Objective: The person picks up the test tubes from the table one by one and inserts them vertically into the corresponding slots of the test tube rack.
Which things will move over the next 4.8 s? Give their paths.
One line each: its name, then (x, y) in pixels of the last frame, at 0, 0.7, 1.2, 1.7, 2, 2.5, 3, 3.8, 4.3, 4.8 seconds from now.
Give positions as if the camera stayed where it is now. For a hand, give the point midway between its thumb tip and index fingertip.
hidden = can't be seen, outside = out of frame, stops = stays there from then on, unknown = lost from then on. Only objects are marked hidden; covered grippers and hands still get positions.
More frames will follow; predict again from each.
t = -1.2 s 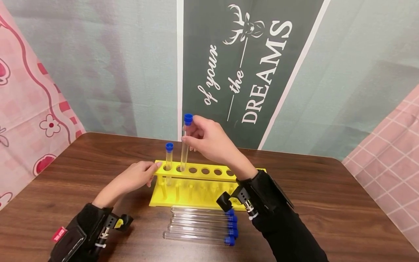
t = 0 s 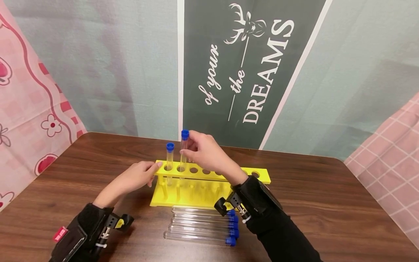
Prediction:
clear test tube with blue cap: (183, 156) (182, 162) stops
right hand: (185, 151) (184, 159) (185, 163) (183, 165) (184, 161) (192, 159) (200, 165) (203, 193) (205, 204) (205, 221)

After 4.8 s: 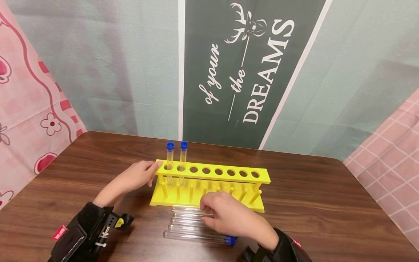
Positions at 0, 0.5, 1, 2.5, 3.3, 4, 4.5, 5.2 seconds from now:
clear test tube with blue cap: (200, 237) (200, 237) (200, 237) (199, 238) (200, 236) (203, 225) (206, 221) (209, 214)
right hand: (206, 220) (206, 235) (205, 241) (207, 247) (210, 243) (215, 232) (214, 227) (215, 219)

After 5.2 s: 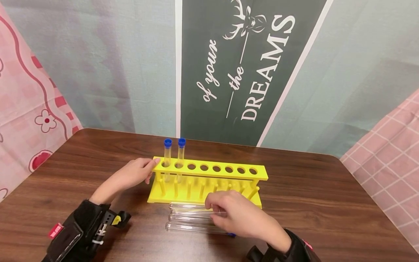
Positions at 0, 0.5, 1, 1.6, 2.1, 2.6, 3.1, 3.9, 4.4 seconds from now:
clear test tube with blue cap: (206, 213) (208, 209) (208, 206) (209, 202) (212, 201) (217, 197) (218, 195) stops
right hand: (212, 218) (218, 213) (218, 210) (220, 205) (220, 205) (221, 202) (222, 197) stops

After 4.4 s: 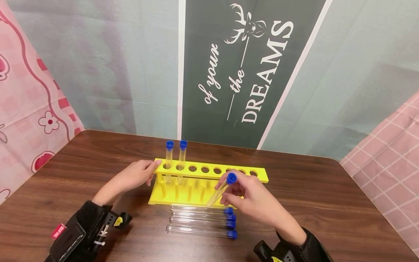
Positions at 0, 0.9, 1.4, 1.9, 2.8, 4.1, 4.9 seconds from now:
clear test tube with blue cap: (221, 191) (221, 180) (220, 170) (219, 159) (208, 147) (199, 150) (195, 160)
right hand: (224, 194) (225, 181) (224, 171) (223, 161) (211, 146) (201, 149) (199, 159)

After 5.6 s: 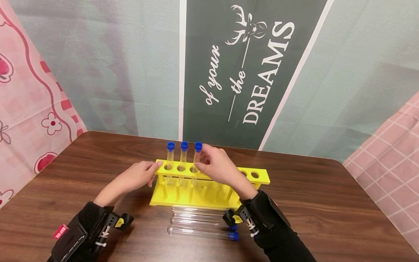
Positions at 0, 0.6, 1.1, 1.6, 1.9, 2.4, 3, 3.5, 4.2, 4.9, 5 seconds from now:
right hand: (200, 164) (200, 165) (206, 165) (211, 169) (210, 177) (212, 196) (211, 218) (211, 233) (213, 240) stops

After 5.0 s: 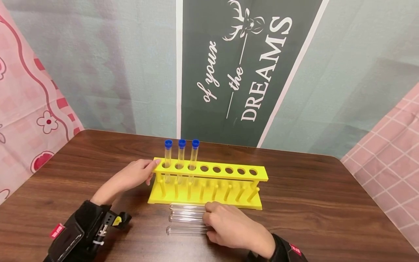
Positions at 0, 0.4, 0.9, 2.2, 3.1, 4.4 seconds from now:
clear test tube with blue cap: (202, 230) (204, 225) (209, 214) (222, 195) (230, 187) (232, 186)
right hand: (212, 236) (213, 233) (219, 220) (233, 199) (237, 189) (239, 181)

